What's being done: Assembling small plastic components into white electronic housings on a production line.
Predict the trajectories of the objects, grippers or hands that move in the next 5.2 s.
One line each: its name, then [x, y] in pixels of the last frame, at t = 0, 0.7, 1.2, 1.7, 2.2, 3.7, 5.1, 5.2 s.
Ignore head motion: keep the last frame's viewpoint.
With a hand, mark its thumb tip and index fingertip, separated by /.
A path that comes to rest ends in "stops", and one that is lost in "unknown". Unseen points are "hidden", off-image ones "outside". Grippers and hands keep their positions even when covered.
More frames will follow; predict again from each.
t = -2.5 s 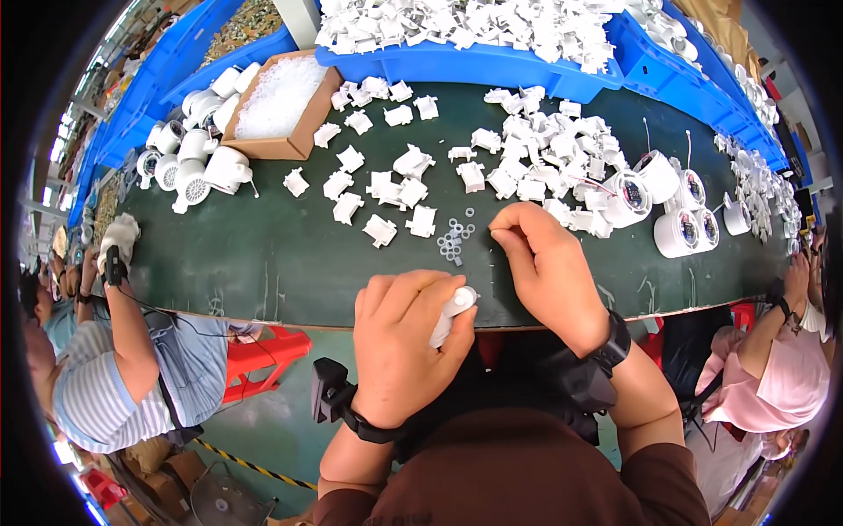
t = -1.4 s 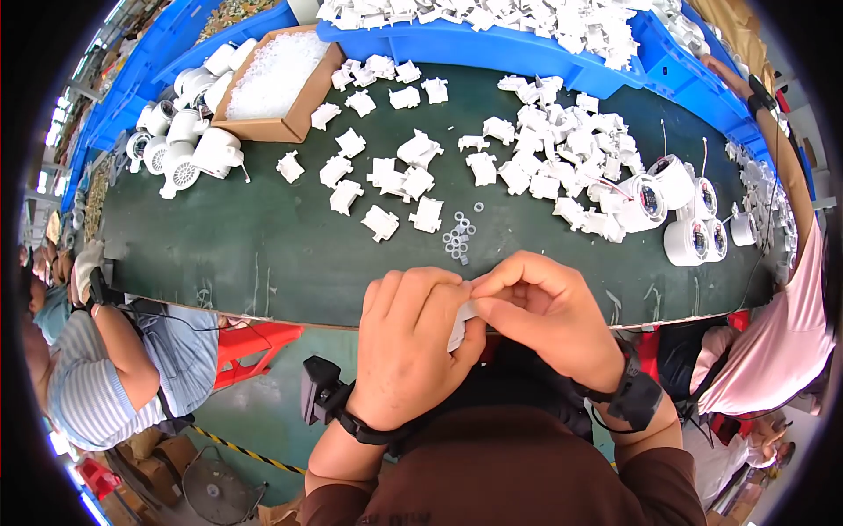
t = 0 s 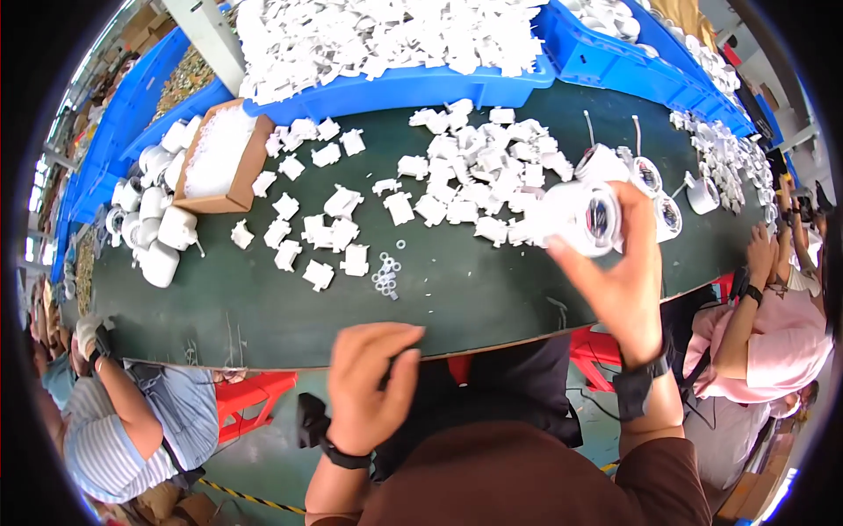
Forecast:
white round housing: [580, 218] [423, 348] [426, 349] [429, 356] [419, 372] [393, 356] [393, 368] [396, 370]
small white plastic clip: hidden [489, 229] [489, 229] [492, 228] [444, 312] [403, 336] [385, 334] [384, 334]
left hand: [410, 363]/[415, 334] [437, 341]/[437, 311] [439, 336]/[439, 321] [433, 332]/[438, 329] [406, 334]/[428, 338] [413, 351]/[408, 309] [392, 344]/[403, 316] [389, 343]/[403, 318]
right hand: [557, 246]/[596, 190] [452, 326]/[439, 302] [451, 332]/[450, 324] [493, 236]/[492, 212] [465, 325]/[440, 285] [423, 354]/[420, 321] [422, 342]/[411, 314] [422, 337]/[410, 314]

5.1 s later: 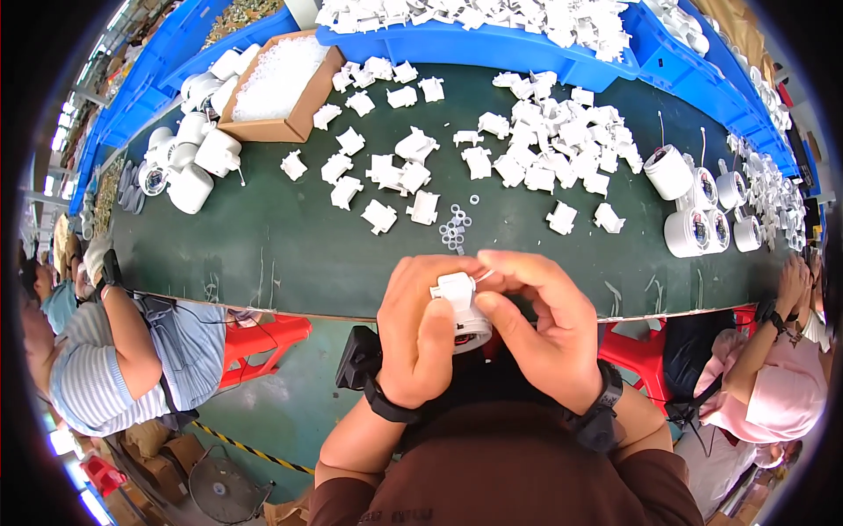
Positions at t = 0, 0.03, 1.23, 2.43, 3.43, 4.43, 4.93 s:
white round housing: [465, 327] [467, 330] [462, 311] [415, 329] [212, 219] stops
white round housing: [668, 172] [668, 172] [668, 172] [668, 172] [525, 295] [492, 311] [486, 319]
small white plastic clip: [454, 289] [453, 289] [472, 286] [450, 305] hidden hidden hidden
small translucent ring: hidden hidden [493, 272] [451, 300] hidden hidden hidden
left hand: [454, 302]/[466, 274] [451, 300]/[465, 276] [468, 301]/[469, 273] [431, 316]/[432, 303] [516, 315]/[502, 242] [480, 289]/[492, 275] [497, 294]/[497, 284]
right hand: [483, 305]/[481, 273] [484, 299]/[480, 273] [503, 269]/[498, 259] [475, 298]/[464, 292] [524, 326]/[557, 254] [516, 294]/[515, 280] [519, 301]/[520, 293]

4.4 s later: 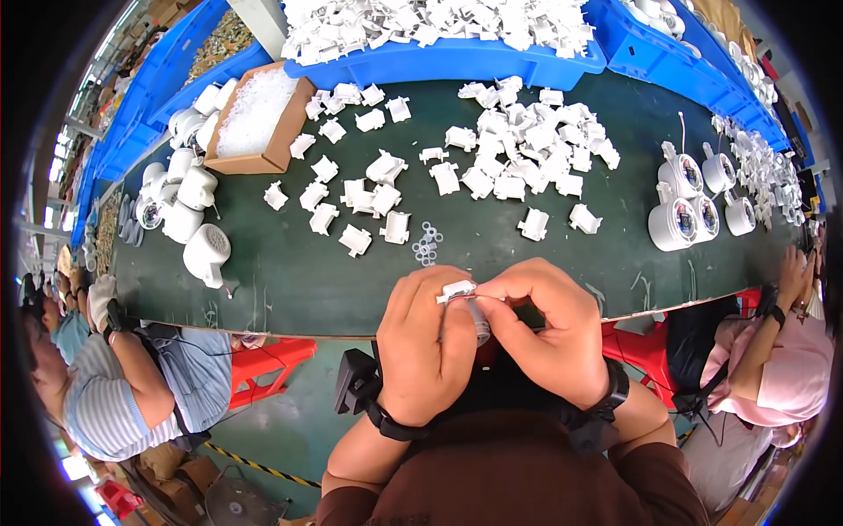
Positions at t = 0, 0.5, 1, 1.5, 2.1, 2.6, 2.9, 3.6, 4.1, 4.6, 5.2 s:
white round housing: [472, 322] [466, 330] [454, 334] [455, 341] [441, 330] [447, 334] [451, 330] [404, 324] [422, 318] [429, 319] [426, 325]
small white plastic clip: [533, 224] [533, 224] [527, 247] [488, 283] [459, 308] [454, 312] [457, 308] [422, 301] [439, 293] stops
small translucent ring: hidden hidden hidden hidden hidden hidden hidden hidden [447, 237] [448, 292] [450, 289]
left hand: [453, 302]/[464, 288] [469, 307]/[470, 296] [449, 301]/[458, 301] [446, 313]/[455, 304] [440, 317]/[445, 274] [460, 325]/[454, 283] [464, 323]/[460, 286] [430, 312]/[419, 286] [440, 303]/[432, 277] [443, 308]/[436, 283] [446, 309]/[435, 287]
right hand: [488, 305]/[485, 292] [493, 312]/[492, 304] [546, 254]/[524, 233] [489, 306]/[476, 263] [458, 334]/[457, 292] [462, 337]/[460, 296] [461, 337]/[465, 300] [467, 254]/[460, 246] [461, 246]/[459, 239] [468, 297]/[453, 283] [463, 293]/[449, 281]

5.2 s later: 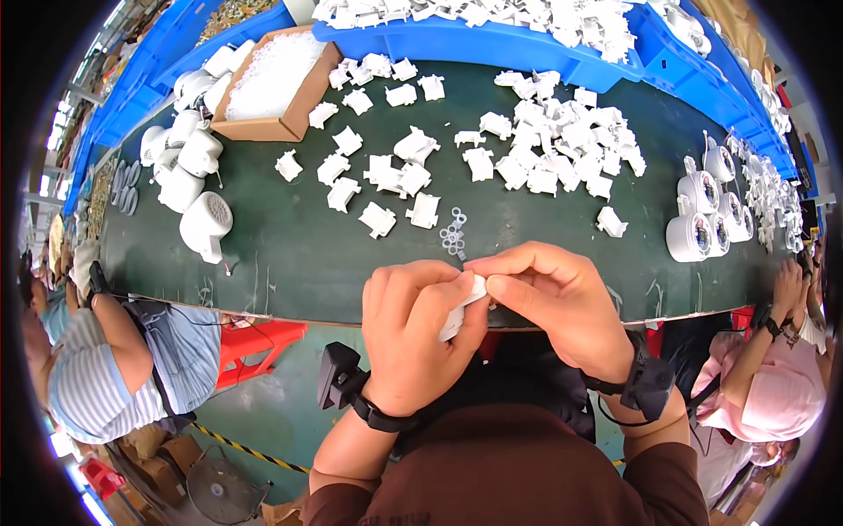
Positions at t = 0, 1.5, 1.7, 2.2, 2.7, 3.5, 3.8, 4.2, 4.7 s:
white round housing: [456, 317] [217, 172] stops
white round housing: [689, 238] [609, 303] [503, 301] [503, 321] [508, 331] [474, 330] [470, 325] [480, 322] [483, 324]
small white plastic clip: [611, 222] [611, 222] [611, 222] [611, 222] [611, 222] [500, 303] [489, 301] [492, 303] [483, 299]
left hand: [468, 300]/[464, 278] [510, 343]/[512, 284] [498, 314]/[488, 261] [487, 304]/[493, 276] [499, 308]/[499, 293] [476, 303]/[482, 281] [470, 304]/[477, 269] [486, 318]/[482, 279] [478, 316]/[480, 281]
right hand: [493, 285]/[479, 272] [569, 333]/[619, 278] [507, 351]/[514, 297] [525, 309]/[526, 296] [519, 325]/[523, 304] [504, 326]/[494, 279] [491, 328]/[486, 276] [487, 329]/[492, 283] [482, 328]/[496, 291]

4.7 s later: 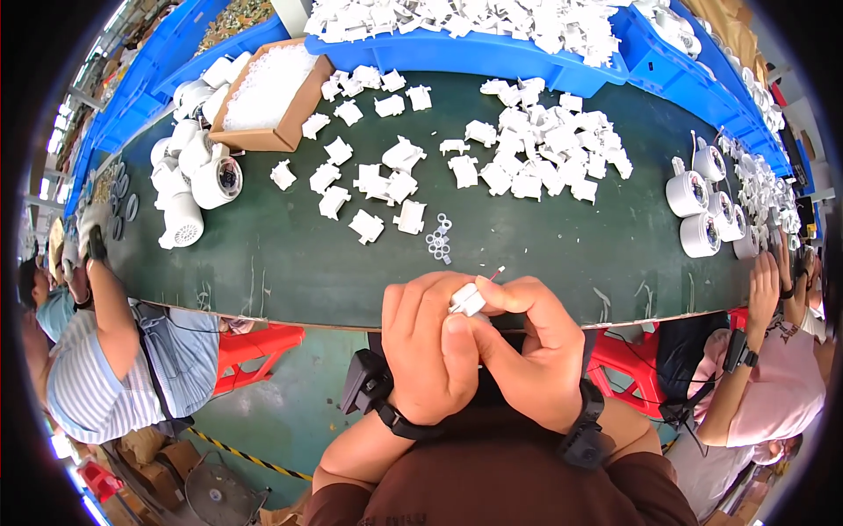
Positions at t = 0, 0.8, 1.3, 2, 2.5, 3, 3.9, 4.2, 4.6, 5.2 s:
white round housing: [464, 323] [436, 350] [450, 320] [464, 317] [454, 319] [411, 339] [241, 221] stops
white round housing: [686, 193] [686, 193] [686, 193] [686, 193] [686, 193] [686, 193] [523, 290] [480, 305] [464, 323] [464, 331]
small white plastic clip: [469, 301] [431, 291] [455, 298] [472, 297] [461, 301] [444, 318] hidden hidden hidden hidden
small translucent ring: hidden hidden [444, 226] [478, 291] [465, 287] hidden hidden hidden hidden hidden
left hand: [463, 318]/[467, 285] [422, 297]/[449, 285] [451, 314]/[451, 290] [470, 308]/[463, 283] [466, 308]/[462, 286] [429, 329]/[430, 320] [518, 324]/[500, 255] [498, 307]/[487, 261] [481, 312]/[484, 293] [483, 310]/[480, 300]
right hand: [469, 329]/[481, 294] [469, 304]/[465, 297] [462, 233]/[455, 221] [500, 299]/[486, 292] [479, 291]/[476, 283] [472, 311]/[461, 301] [520, 324]/[556, 265] [528, 322]/[521, 293] [518, 310]/[516, 297] [517, 292]/[510, 280]

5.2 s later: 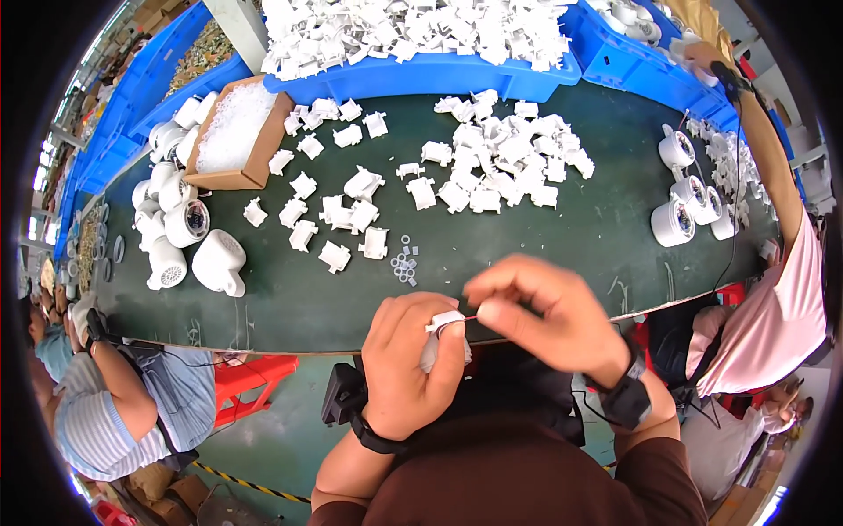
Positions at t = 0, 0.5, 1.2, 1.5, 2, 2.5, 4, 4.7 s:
white round housing: [443, 346] [445, 346] [422, 343] [431, 337] [441, 348] [395, 342] [444, 339] [282, 295]
small white plastic clip: [485, 200] [499, 220] [459, 322] [448, 320] [437, 324] [395, 316] [446, 321] hidden
small translucent ring: hidden hidden hidden hidden hidden [413, 237] [452, 307] hidden
left hand: [455, 324]/[451, 315] [449, 321]/[450, 317] [429, 315]/[430, 292] [429, 325]/[433, 288] [452, 340]/[440, 300] [403, 322]/[395, 303] [454, 326]/[447, 303] [274, 296]/[263, 274]
right hand: [487, 304]/[480, 292] [508, 232]/[506, 221] [467, 340]/[454, 289] [455, 343]/[443, 298] [455, 342]/[450, 306] [434, 242]/[417, 230] [466, 310]/[457, 299] [612, 241]/[635, 206]

